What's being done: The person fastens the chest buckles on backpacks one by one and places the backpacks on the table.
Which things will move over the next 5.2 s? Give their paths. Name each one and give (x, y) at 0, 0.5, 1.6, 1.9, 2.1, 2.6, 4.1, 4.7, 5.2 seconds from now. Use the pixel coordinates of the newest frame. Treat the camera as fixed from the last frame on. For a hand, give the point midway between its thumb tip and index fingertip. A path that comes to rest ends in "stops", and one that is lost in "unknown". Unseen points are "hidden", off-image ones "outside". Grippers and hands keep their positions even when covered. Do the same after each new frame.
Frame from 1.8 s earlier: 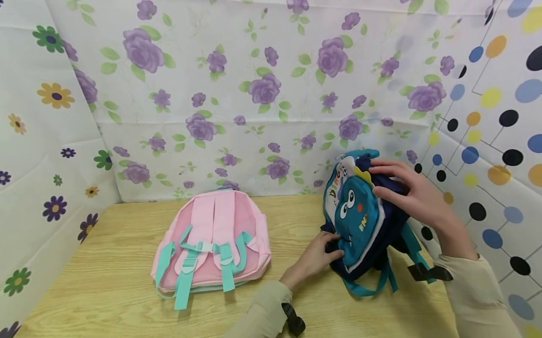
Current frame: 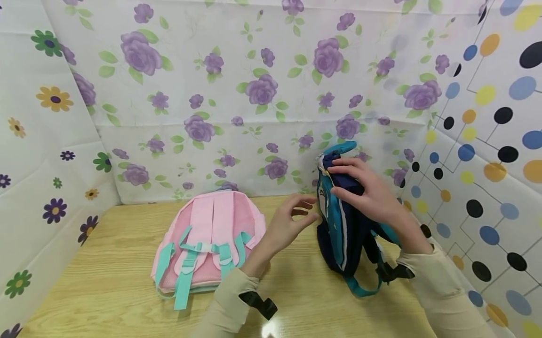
blue dinosaur backpack: (346, 214) (338, 214) (323, 216) (319, 216) (317, 217) (314, 219) (316, 232) (322, 236) (324, 236)
left hand: (313, 206) (303, 201) (281, 196) (275, 191) (272, 189) (268, 191) (266, 227) (272, 233) (281, 230)
right hand: (326, 180) (315, 182) (293, 194) (290, 199) (288, 202) (284, 209) (327, 225) (336, 229) (343, 230)

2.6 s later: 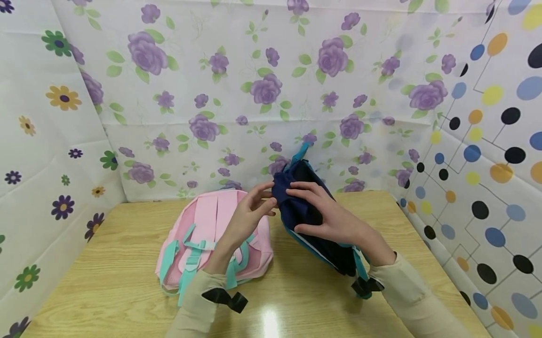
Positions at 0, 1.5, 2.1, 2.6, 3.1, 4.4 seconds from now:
blue dinosaur backpack: (317, 219) (319, 231) (325, 235) stops
left hand: (272, 190) (269, 226) (275, 232) (284, 229) (304, 225) (349, 235)
right hand: (288, 208) (330, 225) (339, 229) (347, 230) (352, 233) (357, 242)

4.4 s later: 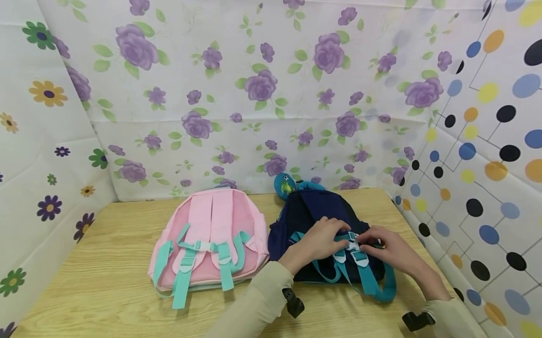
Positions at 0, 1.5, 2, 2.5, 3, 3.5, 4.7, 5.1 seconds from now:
left hand: (345, 234) (342, 235) (339, 234) (332, 232) (323, 231) (318, 230) stops
right hand: (353, 241) (350, 245) (349, 246) (347, 245) (343, 243) (332, 247) (329, 233) (331, 231)

